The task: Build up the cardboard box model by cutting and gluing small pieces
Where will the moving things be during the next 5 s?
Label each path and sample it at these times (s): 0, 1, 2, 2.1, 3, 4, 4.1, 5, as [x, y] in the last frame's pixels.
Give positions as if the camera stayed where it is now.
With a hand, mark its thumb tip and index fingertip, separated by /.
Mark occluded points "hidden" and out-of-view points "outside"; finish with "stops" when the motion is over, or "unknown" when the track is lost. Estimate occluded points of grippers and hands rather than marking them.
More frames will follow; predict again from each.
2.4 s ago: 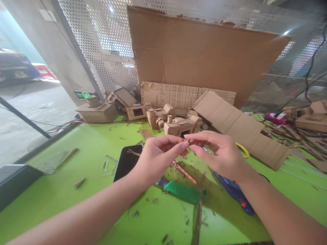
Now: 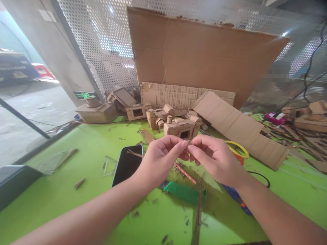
small cardboard piece: [188, 144] [175, 131] [165, 124] [166, 123] [164, 124] [187, 147] [187, 148] [187, 145]
red and yellow scissors: [234, 151] [221, 149] hidden hidden [185, 152] [217, 144] [217, 145] [224, 146]
left hand: [190, 142]/[187, 149] [176, 130]/[175, 136] [166, 122]/[167, 128] [165, 122]/[166, 127] [164, 124]/[164, 130] [190, 146]/[185, 152] [192, 148]/[187, 154] [188, 150]/[189, 151]
right hand: [189, 148]/[190, 157] [223, 152]/[221, 145] unknown

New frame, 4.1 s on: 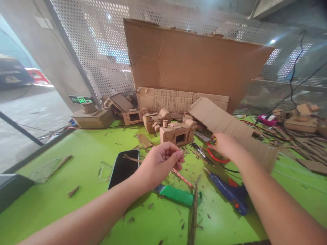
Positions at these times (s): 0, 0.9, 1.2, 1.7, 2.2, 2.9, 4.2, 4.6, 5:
small cardboard piece: [182, 152] [182, 148] [180, 150] [177, 150] [171, 143] [171, 137] [168, 138] stops
red and yellow scissors: [213, 147] [218, 148] [221, 149] stops
blue hot glue gun: [228, 191] [228, 191] [228, 191] [230, 187] [198, 131] [195, 144] [195, 149] stops
left hand: [187, 151]/[182, 157] [183, 153]/[185, 155] [180, 153]/[182, 154] [178, 150]/[179, 150] [173, 144]/[175, 145] [171, 136]/[172, 138] stops
right hand: [210, 144]/[211, 140] [192, 149]/[184, 146] [220, 164]/[208, 159] [242, 191]/[226, 181] [192, 137]/[186, 138] [190, 150]/[194, 155] [188, 155]/[197, 159] [190, 154]/[200, 158] [189, 155]/[198, 159]

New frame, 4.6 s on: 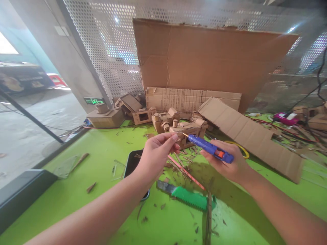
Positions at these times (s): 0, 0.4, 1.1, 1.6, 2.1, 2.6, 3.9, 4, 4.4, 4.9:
small cardboard piece: [178, 136] [179, 138] [173, 132] [183, 140] [193, 151] [194, 148] [197, 151] [195, 150] [187, 141] [180, 136]
blue hot glue gun: [211, 148] [209, 150] [205, 162] [203, 173] [205, 177] [205, 177] [205, 177] [205, 177] [205, 177] [209, 154]
left hand: [180, 136]/[181, 138] [181, 137]/[181, 139] [178, 134]/[177, 136] [185, 140]/[184, 143] [194, 152]/[196, 153] [196, 148]/[194, 151] [200, 151]/[197, 153] [196, 148]/[195, 150] [188, 141]/[186, 139] [182, 137]/[181, 135]
right hand: [202, 155]/[214, 160] [201, 156]/[210, 160] [215, 165]/[207, 161] [206, 165]/[200, 163] [194, 156]/[192, 159] [199, 150]/[199, 153] [202, 156]/[199, 155] [200, 156]/[197, 152] [217, 194]/[212, 173] [216, 168]/[208, 158]

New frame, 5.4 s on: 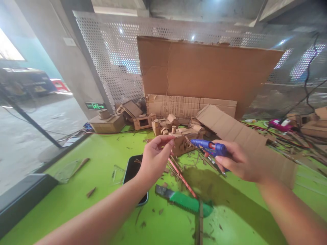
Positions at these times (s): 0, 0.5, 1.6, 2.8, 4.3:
small cardboard piece: [173, 140] [185, 145] [187, 152] [183, 152] [189, 164]
blue hot glue gun: [209, 148] [216, 143] [209, 150] [210, 149] [217, 137]
left hand: [175, 142]/[175, 139] [185, 151]/[184, 142] [186, 156]/[192, 151] [182, 154]/[182, 135] [186, 170]/[191, 167]
right hand: [213, 158]/[208, 155] [215, 155]/[210, 156] [206, 162]/[203, 158] [207, 161]/[204, 156] [214, 143]/[208, 146]

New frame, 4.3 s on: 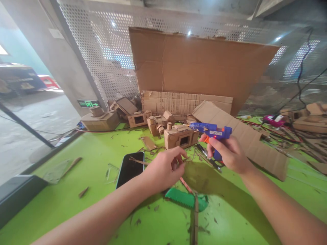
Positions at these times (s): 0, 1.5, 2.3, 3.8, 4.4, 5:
small cardboard piece: [185, 161] [170, 149] [177, 144] hidden hidden hidden
blue hot glue gun: [212, 132] [204, 138] [202, 142] [198, 145] [200, 144] [202, 142]
left hand: [182, 167]/[187, 163] [169, 143]/[171, 143] [179, 145]/[177, 149] [185, 161]/[191, 155] [182, 158]/[187, 145] [182, 157]/[188, 145]
right hand: [209, 139]/[204, 142] [198, 146]/[197, 148] [198, 152]/[197, 151] [194, 155]/[197, 156] [196, 153]/[195, 152] [197, 151]/[194, 151]

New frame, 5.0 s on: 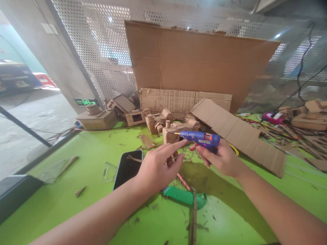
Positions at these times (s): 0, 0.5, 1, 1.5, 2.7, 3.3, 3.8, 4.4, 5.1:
small cardboard piece: hidden hidden [183, 147] [174, 139] [173, 138] [173, 137] [169, 125] [172, 128] [173, 131]
blue hot glue gun: [201, 140] [200, 139] [202, 136] [208, 131] [201, 141] [200, 140] [207, 132] [204, 133] [203, 133]
left hand: [180, 156]/[186, 143] [182, 159]/[187, 156] [186, 149]/[181, 154] [173, 139]/[175, 134] [175, 139]/[175, 135] [175, 138]/[175, 136] [165, 131]/[170, 127] [167, 133]/[173, 130] [172, 134]/[174, 131]
right hand: [196, 149]/[193, 149] [197, 148]/[192, 152] [200, 142]/[193, 149] [206, 136]/[199, 144] [196, 149]/[207, 162] [196, 148]/[206, 161] [201, 139]/[205, 151] [199, 140]/[204, 153] [199, 141]/[204, 153]

